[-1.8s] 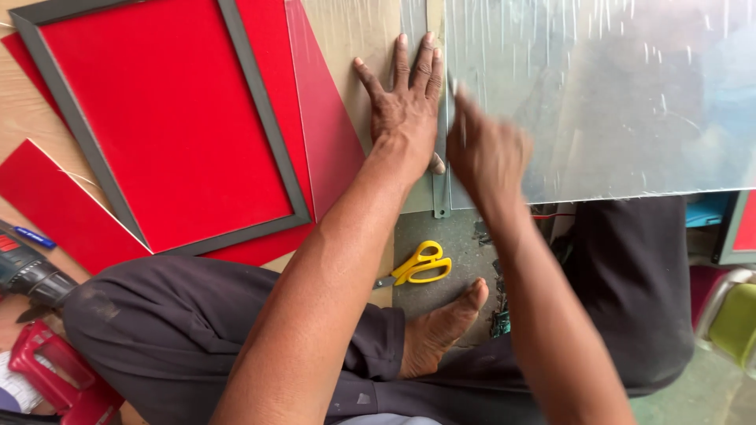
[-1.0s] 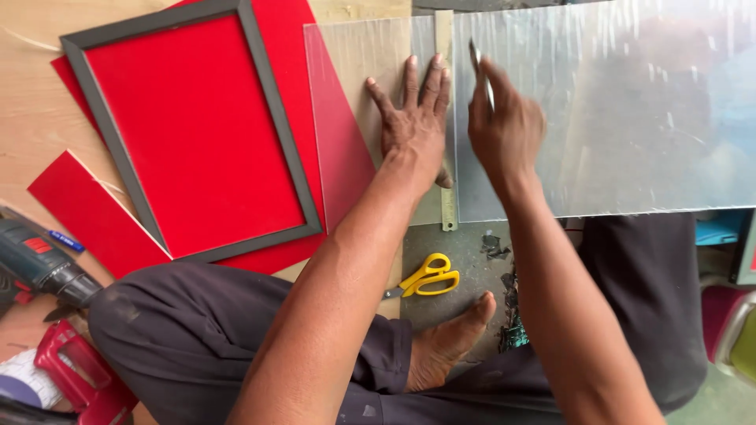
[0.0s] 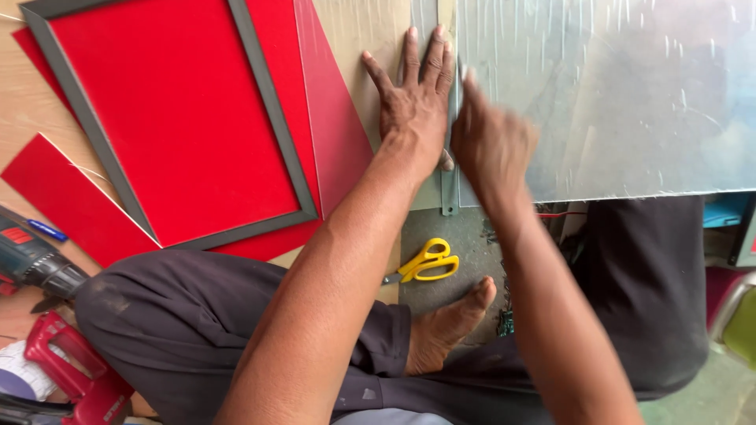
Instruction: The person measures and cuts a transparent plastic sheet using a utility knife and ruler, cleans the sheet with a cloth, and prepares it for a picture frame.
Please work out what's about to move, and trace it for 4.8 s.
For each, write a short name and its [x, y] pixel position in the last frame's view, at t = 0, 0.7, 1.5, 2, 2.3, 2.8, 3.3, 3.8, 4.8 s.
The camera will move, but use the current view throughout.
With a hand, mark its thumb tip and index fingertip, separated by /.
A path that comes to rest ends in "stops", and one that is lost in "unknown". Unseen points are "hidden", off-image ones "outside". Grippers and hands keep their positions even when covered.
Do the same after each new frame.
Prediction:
utility knife: [463, 78] [602, 167] hidden hidden hidden outside [543, 10] outside [709, 199]
large clear plastic sheet: [614, 94] [614, 94] [661, 78] outside [742, 59] [697, 78] [675, 63] stops
left hand: [442, 177]/[447, 40] [457, 176]/[457, 34] [459, 179]/[463, 36] [455, 165]/[462, 28] [452, 169]/[465, 37] [459, 168]/[467, 28] [459, 158]/[465, 19] [458, 158]/[461, 28] [463, 160]/[469, 11]
right hand: [469, 96]/[468, 72] [589, 182]/[580, 176] outside outside outside outside [524, 38]/[525, 12] outside [635, 191]/[638, 170]

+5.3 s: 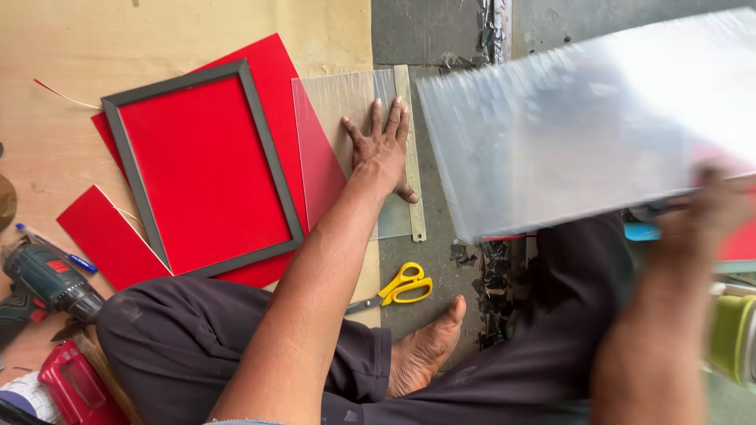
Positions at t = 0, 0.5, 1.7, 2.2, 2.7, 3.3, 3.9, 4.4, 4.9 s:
utility knife: hidden hidden [512, 224] [443, 225] stops
steel ruler: [410, 153] [410, 153] [478, 172] [386, 193] stops
large clear plastic sheet: [602, 128] hidden [542, 145] stops
small clear plastic panel: [354, 156] [354, 156] [324, 138] [186, 261] [224, 349] [255, 343] [262, 297] stops
gray patterned cloth: hidden hidden [613, 346] [602, 283] [476, 309] [191, 368] [389, 276] [365, 223] [374, 222]
dark gray picture frame: [202, 174] [202, 174] [202, 174] [202, 174] [202, 174] [202, 174] [202, 174] [246, 144] [255, 154]
red backing board: [203, 175] [203, 175] [203, 175] [203, 175] [203, 175] [203, 175] [203, 175] [246, 144] [253, 151]
large red sheet: [224, 169] [224, 169] [224, 169] [224, 169] [224, 169] [224, 169] [224, 169] [224, 169] [276, 145]
left hand: [412, 213]/[404, 108] [401, 223]/[389, 130] [273, 176]/[273, 167] [120, 328]/[118, 306] [137, 398]/[145, 368] outside [156, 408]/[152, 404] [208, 168]/[162, 155] [202, 161]/[182, 158]

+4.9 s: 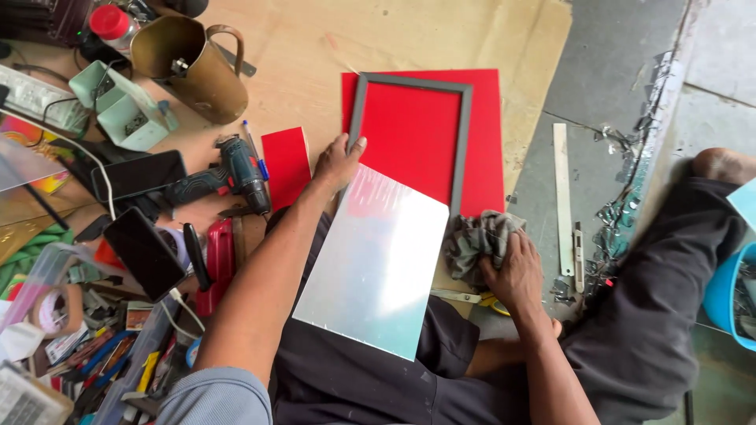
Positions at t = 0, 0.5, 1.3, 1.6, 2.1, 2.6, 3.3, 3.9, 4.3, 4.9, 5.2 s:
small clear plastic panel: [373, 260] [373, 260] [316, 249] [333, 273] [312, 284] [350, 336] [176, 228] [321, 285] [357, 291] stops
gray patterned cloth: [482, 243] [512, 246] [480, 294] [349, 331] [322, 335] [358, 285] [434, 330] [609, 317] stops
dark gray picture frame: [408, 151] [439, 148] [437, 146] [437, 146] [437, 146] [437, 146] [437, 146] [437, 146] [437, 146] [461, 140] [466, 139]
red backing board: [408, 149] [439, 146] [441, 144] [441, 144] [441, 144] [441, 144] [441, 144] [441, 144] [441, 144] [441, 144] [462, 141]
large red sheet: [425, 151] [452, 149] [461, 152] stops
left hand: [367, 142]/[347, 137] [389, 188]/[370, 161] [256, 273]/[269, 263] [335, 293]/[345, 265] [233, 292]/[317, 276] [238, 339]/[328, 293] [68, 347]/[65, 257] [364, 387]/[381, 319] [418, 161]/[398, 131] [406, 159]/[399, 156] [402, 152]/[385, 149]
right hand: [485, 259]/[508, 235] [519, 256]/[544, 245] [474, 319]/[495, 289] [382, 363]/[403, 298] [329, 388]/[334, 345] [359, 306]/[365, 267] [452, 357]/[457, 310] [517, 238]/[530, 231] [497, 216]/[514, 201] stops

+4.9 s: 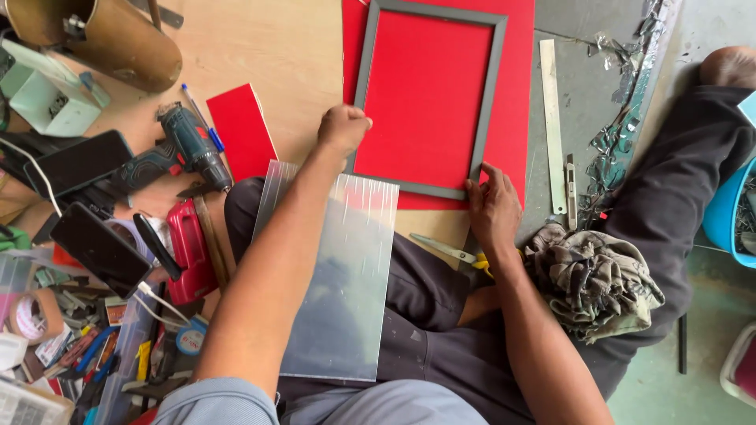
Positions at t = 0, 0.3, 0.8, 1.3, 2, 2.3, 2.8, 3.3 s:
small clear plastic panel: [324, 272] [324, 272] [324, 272] [324, 272] [324, 272] [321, 281] [365, 249] [364, 251]
dark gray picture frame: [425, 99] [431, 98] [441, 80] [440, 96] [287, 207] stops
red backing board: [425, 99] [430, 98] [441, 82] [457, 43] [133, 206] stops
left hand: [370, 122]/[364, 119] [365, 114]/[348, 111] [385, 87]/[393, 87] [378, 34]/[372, 55] [185, 216]/[187, 210] [218, 380]/[235, 363] [205, 338]/[228, 310] [200, 337]/[222, 315]
right hand: [467, 184]/[484, 166] [471, 181]/[489, 165] [473, 181]/[490, 166] [471, 190]/[488, 170] [427, 197]/[434, 182] [382, 208]/[381, 192] [441, 216]/[443, 215] [438, 218]/[439, 217]

